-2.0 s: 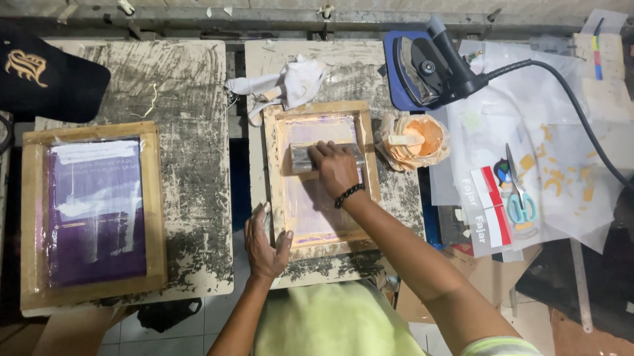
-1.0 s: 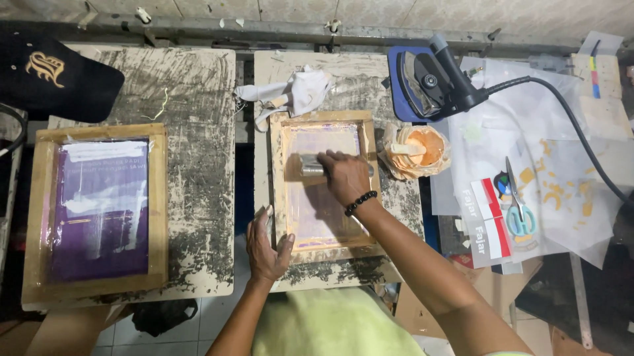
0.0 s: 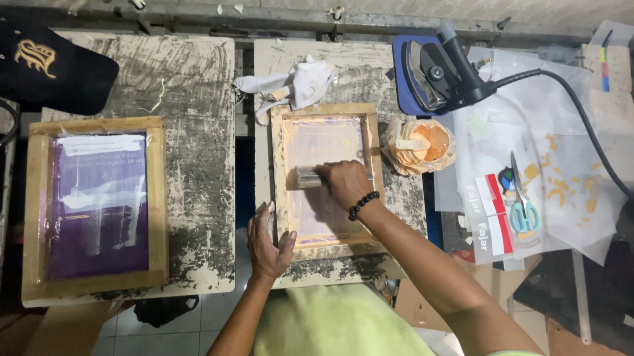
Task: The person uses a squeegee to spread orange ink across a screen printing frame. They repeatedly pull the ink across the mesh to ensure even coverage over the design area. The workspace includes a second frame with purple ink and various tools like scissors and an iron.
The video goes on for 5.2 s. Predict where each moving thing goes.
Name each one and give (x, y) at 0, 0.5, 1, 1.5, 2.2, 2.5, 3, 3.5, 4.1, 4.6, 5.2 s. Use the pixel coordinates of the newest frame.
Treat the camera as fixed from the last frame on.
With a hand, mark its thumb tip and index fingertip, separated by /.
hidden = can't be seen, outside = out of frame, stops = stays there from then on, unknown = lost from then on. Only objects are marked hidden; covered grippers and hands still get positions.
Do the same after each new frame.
small metal squeegee: (333, 177) (336, 180) (334, 156) (332, 167) (333, 168) (335, 158) (336, 137) (336, 180) (348, 178) (334, 181) (333, 161)
right hand: (328, 180)/(323, 182) (329, 180)/(322, 177) (330, 165)/(324, 161) (325, 172)/(318, 159) (327, 172)/(320, 170) (325, 162)/(320, 156) (333, 145)/(328, 142) (330, 186)/(326, 184) (346, 186)/(336, 166) (333, 188)/(320, 173) (331, 169)/(318, 149)

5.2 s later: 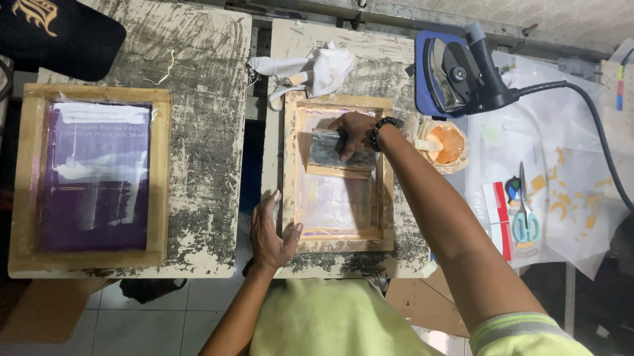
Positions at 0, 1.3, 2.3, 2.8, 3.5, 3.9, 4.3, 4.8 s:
small metal squeegee: (343, 153) (348, 153) (346, 163) (342, 176) (339, 151) (348, 145) (346, 143) (349, 161)
right hand: (340, 162)/(327, 139) (340, 156)/(334, 147) (341, 168)/(332, 164) (336, 181)/(328, 171) (334, 156)/(328, 156) (345, 148)/(335, 141) (347, 144)/(333, 136) (343, 166)/(332, 152)

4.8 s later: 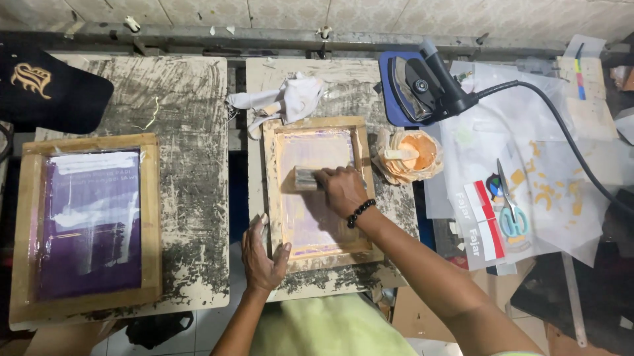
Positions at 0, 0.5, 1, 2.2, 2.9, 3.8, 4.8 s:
small metal squeegee: (330, 178) (324, 174) (322, 147) (324, 145) (330, 164) (318, 174) (326, 147)
right hand: (325, 183)/(313, 172) (316, 188)/(311, 165) (320, 155)/(315, 154) (326, 152)/(323, 148) (325, 170)/(318, 165) (312, 181)/(301, 170) (331, 151)/(321, 153)

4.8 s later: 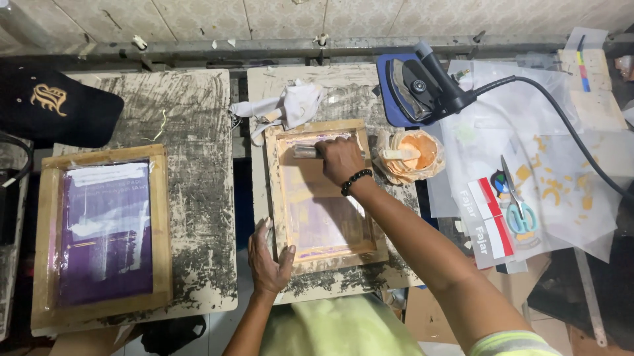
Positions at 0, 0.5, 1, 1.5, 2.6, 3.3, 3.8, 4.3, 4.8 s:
small metal squeegee: (328, 150) (336, 196) (320, 149) (326, 204) (329, 151) (341, 191) (328, 203) (322, 156) (327, 161)
right hand: (333, 154)/(323, 156) (333, 199)/(325, 194) (323, 156)/(316, 155) (325, 214)/(328, 218) (331, 161)/(325, 156) (343, 197)/(336, 183) (325, 213)/(316, 200) (322, 162)/(313, 145) (326, 165)/(323, 163)

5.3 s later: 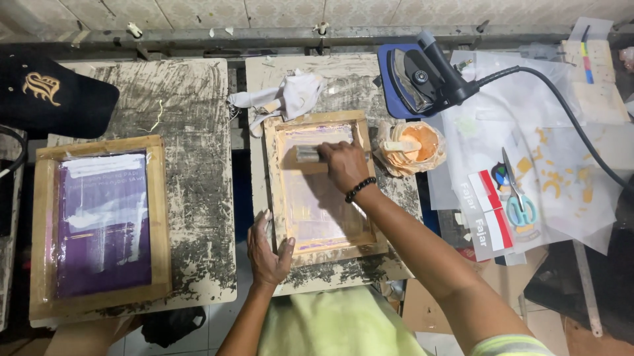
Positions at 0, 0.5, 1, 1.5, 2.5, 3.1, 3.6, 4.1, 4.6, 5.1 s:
small metal squeegee: (332, 153) (336, 185) (321, 151) (329, 163) (335, 195) (321, 141) (330, 204) (327, 190) (329, 146) (336, 189)
right hand: (326, 157)/(324, 159) (338, 188)/(334, 188) (320, 151)/(312, 154) (329, 169)/(316, 153) (335, 201)/(332, 204) (325, 150)/(322, 149) (331, 209)/(326, 209) (320, 194)/(314, 189) (331, 156)/(329, 152) (341, 189)/(334, 193)

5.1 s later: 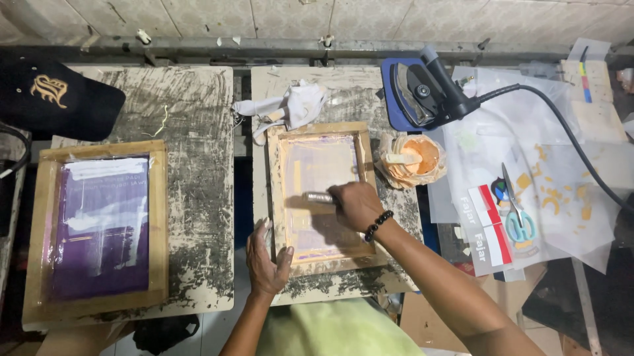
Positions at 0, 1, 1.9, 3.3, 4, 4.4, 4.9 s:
small metal squeegee: (337, 200) (334, 205) (330, 157) (322, 200) (329, 202) (329, 154) (339, 195)
right hand: (342, 200)/(334, 204) (331, 209)/(328, 209) (337, 162)/(327, 163) (323, 208)/(319, 207) (325, 203)/(318, 200) (332, 163)/(331, 161) (343, 203)/(339, 202)

